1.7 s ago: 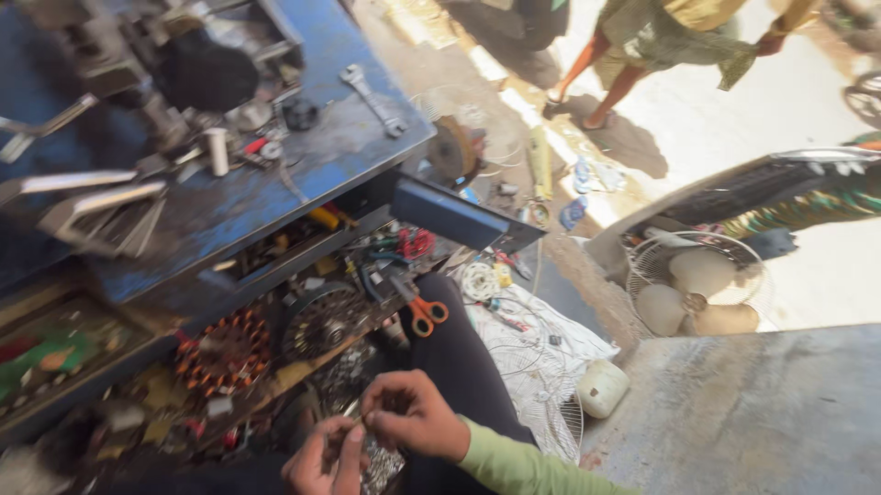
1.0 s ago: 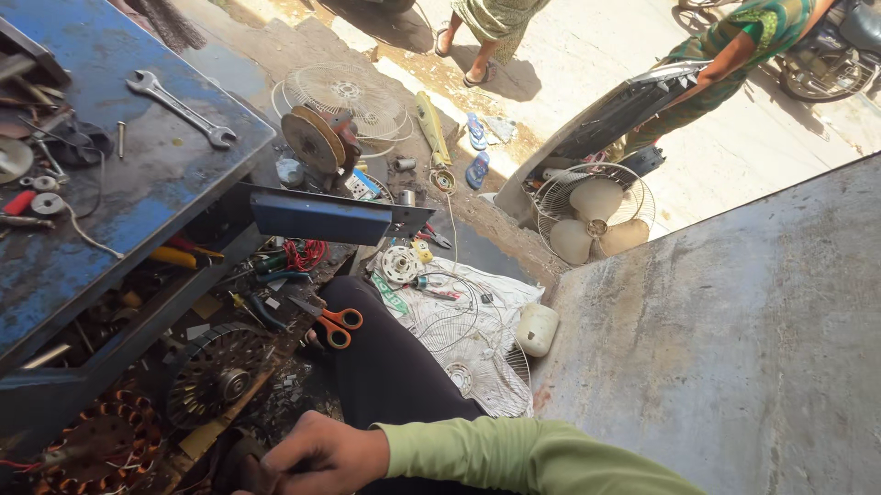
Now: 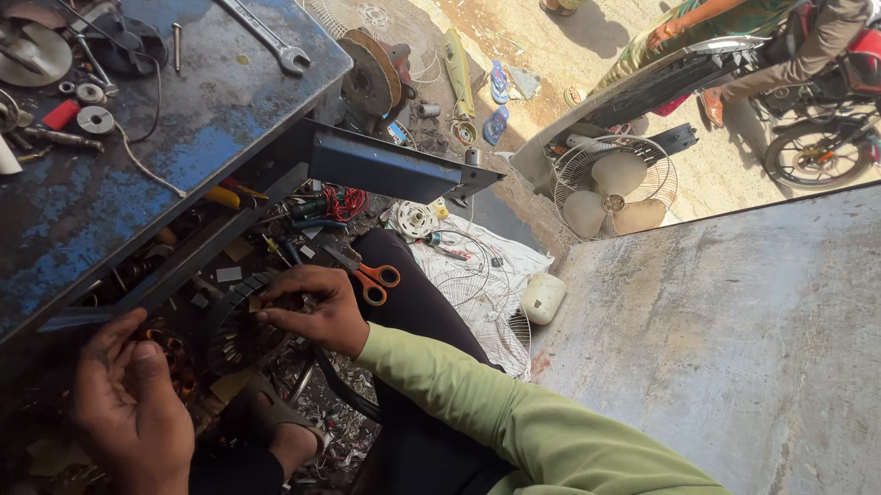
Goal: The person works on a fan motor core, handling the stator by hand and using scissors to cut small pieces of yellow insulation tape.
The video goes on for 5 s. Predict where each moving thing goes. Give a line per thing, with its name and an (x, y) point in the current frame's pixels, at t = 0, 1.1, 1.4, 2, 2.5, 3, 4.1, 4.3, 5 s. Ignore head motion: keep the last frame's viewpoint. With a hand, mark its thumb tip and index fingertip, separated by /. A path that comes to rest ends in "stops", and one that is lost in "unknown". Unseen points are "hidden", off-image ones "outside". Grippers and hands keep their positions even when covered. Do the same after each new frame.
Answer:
bare slotted steel stator core with shaft: (242, 319) (254, 310) (246, 307) (239, 308) (242, 305) (237, 299) (240, 304) stops
left hand: (148, 335)/(140, 320) (235, 315)/(234, 288) (240, 314)/(235, 284) (266, 321)/(224, 286) (265, 319)/(231, 285) (255, 319)/(222, 287) (256, 310)/(196, 286) (253, 311)/(194, 287) (255, 320)/(191, 285)
right hand: (269, 317)/(269, 297) (275, 316)/(282, 309) (267, 323)/(272, 304) (277, 315)/(257, 304) (276, 310)/(255, 309) (270, 312)/(256, 304) (260, 308)/(248, 281) (265, 310)/(252, 281) (265, 308)/(238, 280)

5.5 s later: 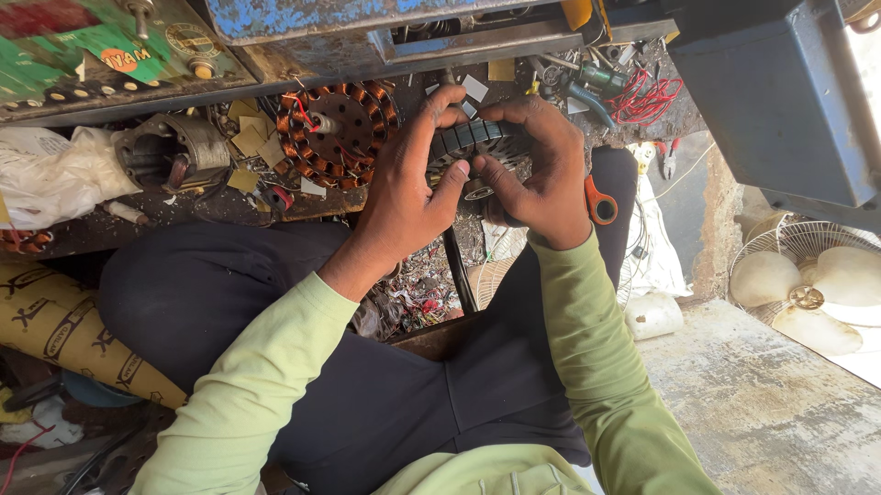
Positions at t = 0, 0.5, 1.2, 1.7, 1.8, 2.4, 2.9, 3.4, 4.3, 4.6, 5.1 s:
orange-handled scissors: (596, 198) (596, 198) (596, 198) (603, 187) (604, 180) (499, 470) outside (504, 494) (627, 202) (600, 195) (606, 191)
small piece of yellow insulation: hidden hidden (498, 317) (484, 379) (481, 393) (461, 484) outside outside hidden hidden (491, 254)
left hand: (464, 166)/(456, 88) (452, 170)/(448, 89) (486, 323)/(496, 318) (445, 371)/(444, 363) (425, 394)/(423, 381) (456, 494)/(452, 479) outside outside (450, 402)/(444, 398) (446, 346)/(444, 331) (485, 260)/(482, 253)
right hand: (482, 168)/(489, 117) (484, 167)/(496, 160) (499, 330)/(504, 326) (590, 198)/(621, 177) (593, 187)/(622, 170) (498, 492)/(497, 455) outside/(495, 478) outside/(502, 477) (616, 214)/(632, 203) (596, 213)/(610, 198) (482, 302)/(498, 257)

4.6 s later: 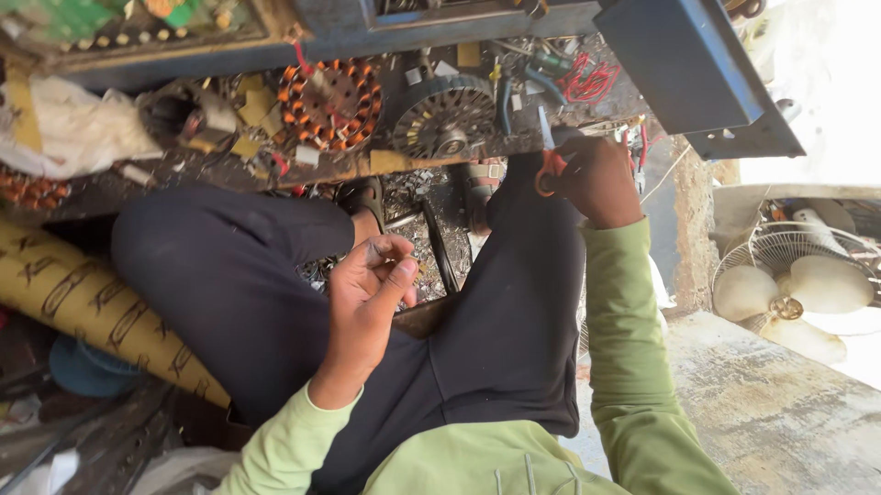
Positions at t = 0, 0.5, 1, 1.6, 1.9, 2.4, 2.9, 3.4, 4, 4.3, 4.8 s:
orange-handled scissors: (549, 155) (551, 138) stops
bare slotted steel stator core with shaft: (445, 118) (445, 118) (452, 96) (449, 91) (448, 89) (453, 92) (441, 94) (446, 90) stops
small piece of yellow insulation: hidden (446, 169) (451, 120) hidden hidden hidden hidden hidden hidden hidden hidden
left hand: (412, 267)/(410, 255) (441, 176)/(439, 171) (426, 86)/(424, 55) (430, 87)/(429, 52) (431, 116)/(423, 46) (442, 105)/(429, 49) (440, 103)/(416, 39) (439, 107)/(417, 38) (438, 106)/(420, 41) (439, 112)/(423, 48) (436, 115)/(433, 71)
right hand: (547, 171)/(557, 156) (440, 212)/(452, 167) (455, 130)/(466, 115) (440, 111)/(455, 100) (438, 114)/(450, 93) (453, 104)/(459, 94) (441, 101)/(463, 65) (451, 105)/(448, 75) (452, 104)/(444, 76) (452, 110)/(446, 75) (447, 112)/(440, 76)

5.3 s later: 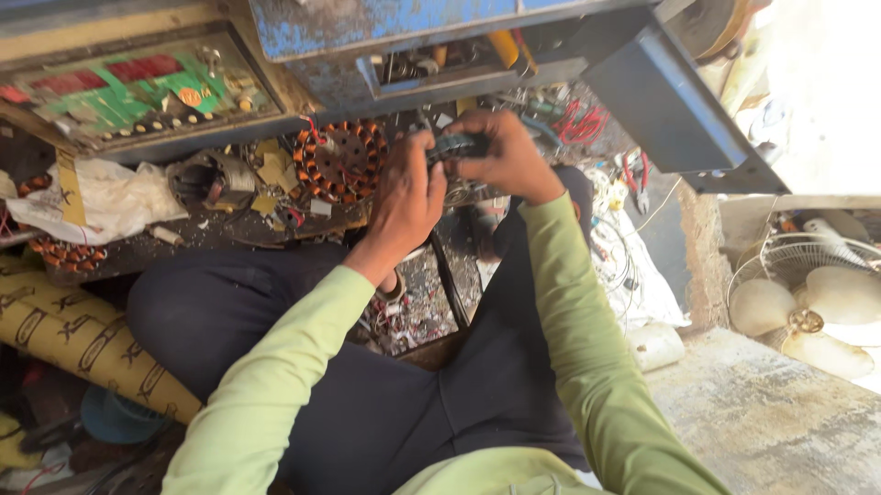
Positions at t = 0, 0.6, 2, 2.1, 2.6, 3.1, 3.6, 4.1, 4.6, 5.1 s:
bare slotted steel stator core with shaft: (457, 148) (451, 150) (462, 162) (460, 158) (457, 154) (451, 152) (457, 151) (460, 152) (458, 158) (460, 193)
left hand: (438, 165)/(432, 134) (421, 158)/(431, 150) (438, 168)/(446, 152) (436, 166)/(445, 150) (432, 166)/(442, 146) (445, 170)/(436, 145) (448, 170)/(437, 153) (451, 173)/(439, 147) (446, 182)/(434, 143) (443, 182)/(433, 186)
right hand: (451, 165)/(447, 136) (490, 145)/(477, 140) (469, 192)/(466, 155) (466, 186)/(465, 155) (461, 182)/(462, 154) (456, 179)/(454, 149) (458, 180)/(456, 148) (460, 174)/(456, 147) (466, 181)/(458, 145) (490, 172)/(489, 184)

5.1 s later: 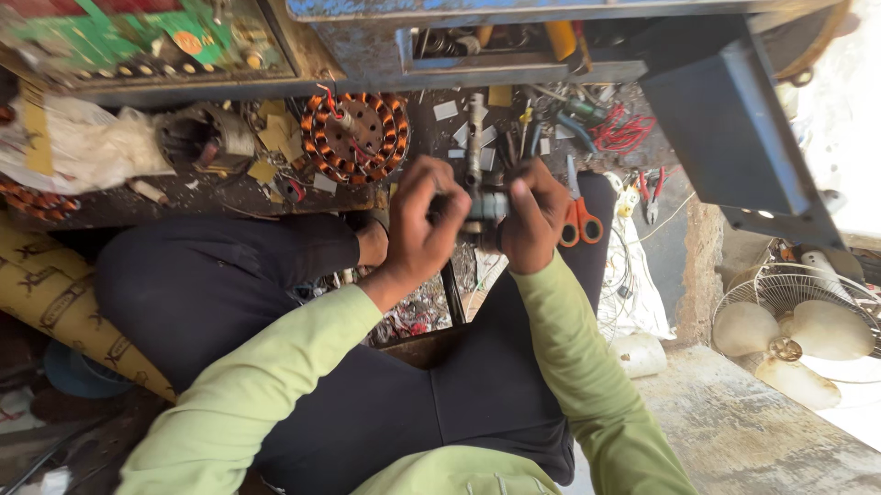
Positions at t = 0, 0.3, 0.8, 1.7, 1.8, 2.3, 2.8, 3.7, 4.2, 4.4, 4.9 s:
orange-handled scissors: (578, 213) (578, 213) (578, 213) (578, 213) (578, 213) (593, 192) (592, 195) (517, 395) (488, 453) (479, 466) (476, 476)
bare slotted steel stator core with shaft: (483, 208) (478, 204) (474, 164) stops
small piece of yellow insulation: hidden hidden hidden hidden hidden hidden (338, 217) (479, 423) (445, 436) stops
left hand: (464, 192)/(452, 194) (480, 239)/(463, 229) (453, 155)/(443, 160) (291, 164)/(280, 157) (273, 153)/(261, 137) (278, 116)/(278, 124) (338, 223)/(340, 224) (480, 445)/(486, 427) (434, 442)/(445, 434) (448, 445)/(450, 443) (449, 445)/(454, 448)
right hand: (516, 186)/(512, 196) (525, 223)/(514, 220) (510, 164)/(507, 162) (526, 110)/(528, 108) (525, 112)/(528, 105) (582, 207)/(594, 193) (587, 213)/(600, 199) (493, 423)/(505, 392) (475, 470)/(484, 436) outside/(462, 452) outside/(458, 447)

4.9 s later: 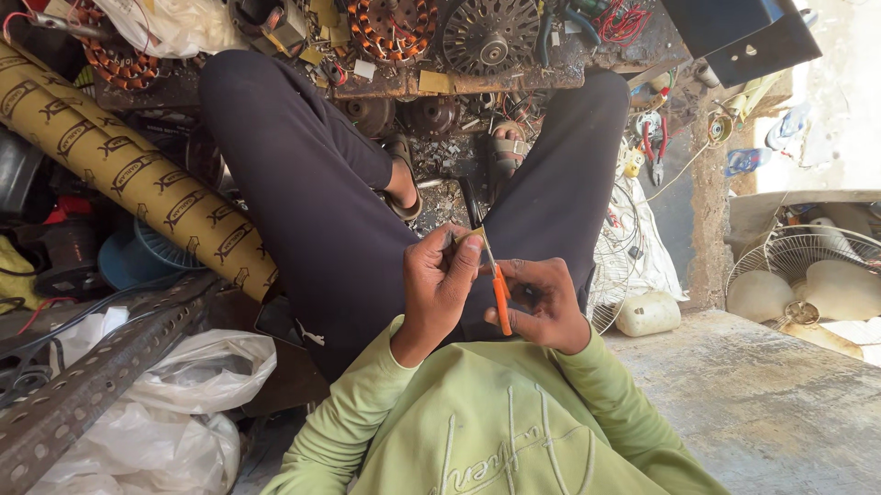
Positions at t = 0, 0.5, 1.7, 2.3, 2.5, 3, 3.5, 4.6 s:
orange-handled scissors: (498, 285) (502, 281) (582, 92) stops
small piece of yellow insulation: (476, 235) (479, 236) (467, 223) (501, 241) (493, 244) (485, 216) hidden hidden
left hand: (476, 238)/(479, 254) (481, 239)/(483, 255) (463, 218)/(464, 218) (492, 242)/(490, 226) (491, 242)/(490, 237) (479, 210)/(477, 216) (476, 8)/outside (483, 46)/outside
right hand: (487, 316)/(482, 271) (492, 311)/(489, 275) (579, 103)/(598, 98) (506, 243)/(506, 220) (503, 250)/(500, 242) (487, 227)/(489, 201) (495, 56)/(507, 48) (496, 61)/(498, 41)

